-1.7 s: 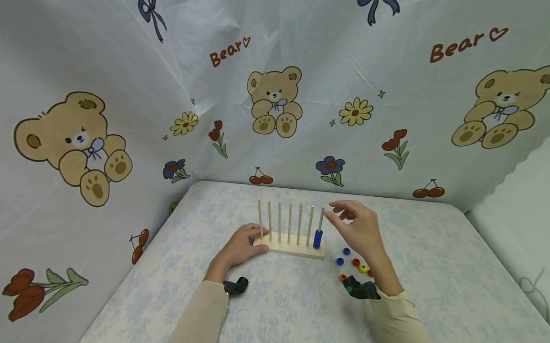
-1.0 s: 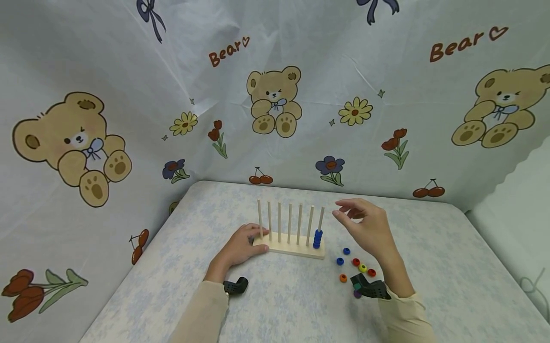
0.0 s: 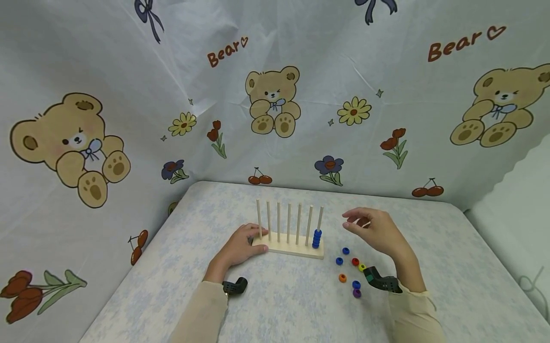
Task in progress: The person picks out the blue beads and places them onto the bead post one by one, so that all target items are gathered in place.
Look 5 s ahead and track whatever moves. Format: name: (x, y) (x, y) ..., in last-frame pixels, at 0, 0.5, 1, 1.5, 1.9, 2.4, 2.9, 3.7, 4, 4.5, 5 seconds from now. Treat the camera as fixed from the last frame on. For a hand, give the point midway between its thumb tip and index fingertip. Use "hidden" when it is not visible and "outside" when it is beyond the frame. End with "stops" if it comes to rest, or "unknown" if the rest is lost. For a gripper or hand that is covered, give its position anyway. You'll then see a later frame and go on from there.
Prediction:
right hand: (348, 223) (350, 233) (349, 240) (349, 248) (348, 250) (347, 254) (347, 255) (347, 255) (347, 255) (347, 254) (347, 249)

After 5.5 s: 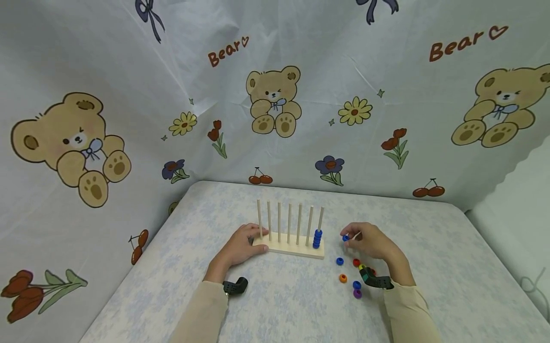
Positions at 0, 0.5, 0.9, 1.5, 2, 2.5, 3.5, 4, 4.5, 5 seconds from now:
blue bead: (345, 238) (346, 231) (348, 223) (350, 215) (351, 210) (350, 204) (332, 207) (326, 206) stops
right hand: (347, 242) (348, 233) (350, 226) (351, 218) (352, 211) (352, 205) (334, 208) (327, 208) stops

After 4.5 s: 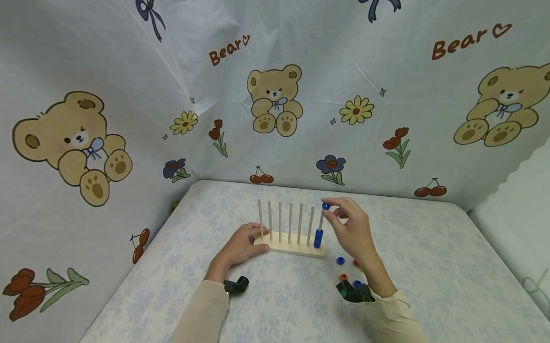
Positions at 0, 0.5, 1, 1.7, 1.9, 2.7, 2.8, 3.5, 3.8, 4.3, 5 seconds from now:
blue bead: (326, 206) (324, 207) (324, 206) (324, 208) (324, 209) (323, 209) (323, 210) (320, 228) stops
right hand: (327, 207) (325, 208) (325, 207) (323, 209) (324, 210) (324, 210) (323, 211) (326, 208) (330, 207) (339, 204) (355, 212)

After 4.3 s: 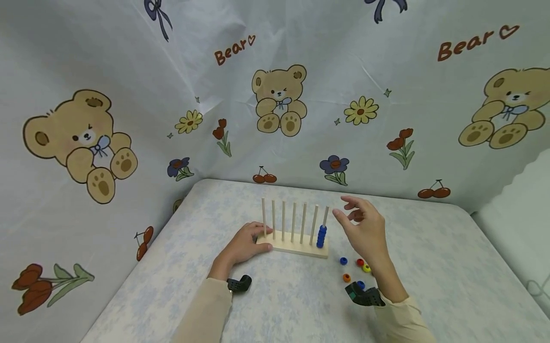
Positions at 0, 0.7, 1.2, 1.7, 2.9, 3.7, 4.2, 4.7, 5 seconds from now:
right hand: (343, 205) (359, 213) (357, 228) (351, 241) (349, 256) (348, 260) stops

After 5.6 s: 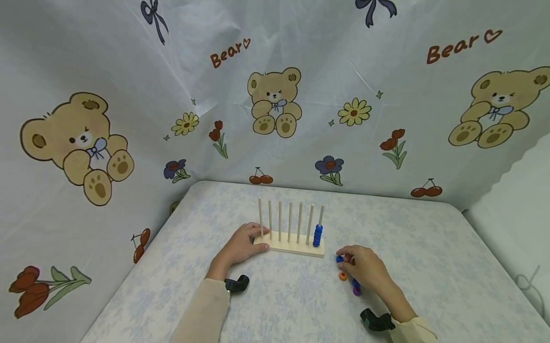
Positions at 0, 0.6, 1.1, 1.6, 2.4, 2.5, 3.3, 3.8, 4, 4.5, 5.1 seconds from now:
blue bead: (339, 259) (339, 259) (340, 259) (339, 257) (341, 255) (341, 255) (340, 253) (340, 249) (341, 246) (350, 231) (348, 219)
right hand: (341, 262) (342, 264) (341, 263) (341, 261) (342, 259) (343, 259) (342, 258) (343, 253) (343, 249) (353, 235) (351, 221)

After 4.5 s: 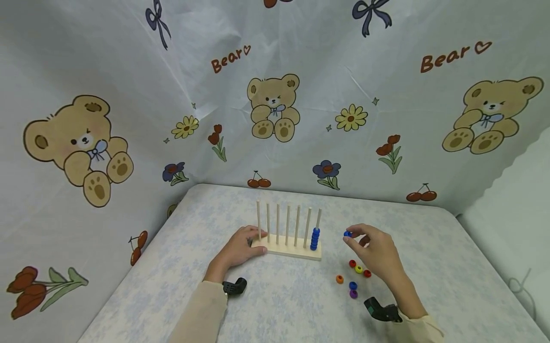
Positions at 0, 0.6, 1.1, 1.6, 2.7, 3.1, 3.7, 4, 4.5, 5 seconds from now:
blue bead: (347, 233) (345, 221) (342, 213) (340, 207) (327, 205) (324, 205) (321, 206) stops
right hand: (349, 238) (348, 224) (345, 214) (343, 208) (329, 207) (327, 207) (324, 207) stops

